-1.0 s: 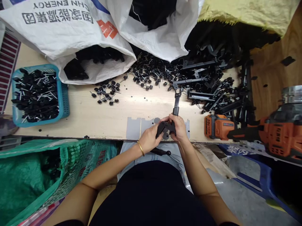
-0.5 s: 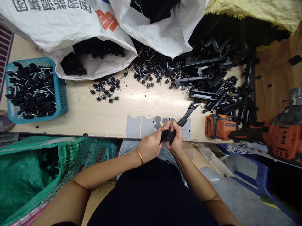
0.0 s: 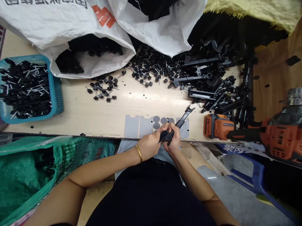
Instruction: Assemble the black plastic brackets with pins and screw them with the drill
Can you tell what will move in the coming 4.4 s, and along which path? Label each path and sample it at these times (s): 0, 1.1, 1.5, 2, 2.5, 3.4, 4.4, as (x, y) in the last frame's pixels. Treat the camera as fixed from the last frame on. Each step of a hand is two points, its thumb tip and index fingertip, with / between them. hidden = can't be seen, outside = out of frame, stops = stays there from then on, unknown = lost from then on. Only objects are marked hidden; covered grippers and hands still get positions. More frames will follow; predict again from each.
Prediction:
black plastic hinged bracket: (169, 134) (164, 118) (164, 118) (163, 120) (163, 120) (160, 117) (164, 117)
left hand: (159, 142)/(161, 133) (153, 116)/(158, 112) (153, 116)/(158, 114) (154, 104)/(161, 99) (148, 90)/(148, 86) (142, 114)/(142, 112) (154, 117)/(155, 113)
right hand: (172, 124)/(171, 133) (167, 124)/(169, 117) (162, 122)/(161, 114) (169, 82)/(166, 85) (173, 93)/(172, 89) (166, 119)/(165, 115) (175, 125)/(181, 114)

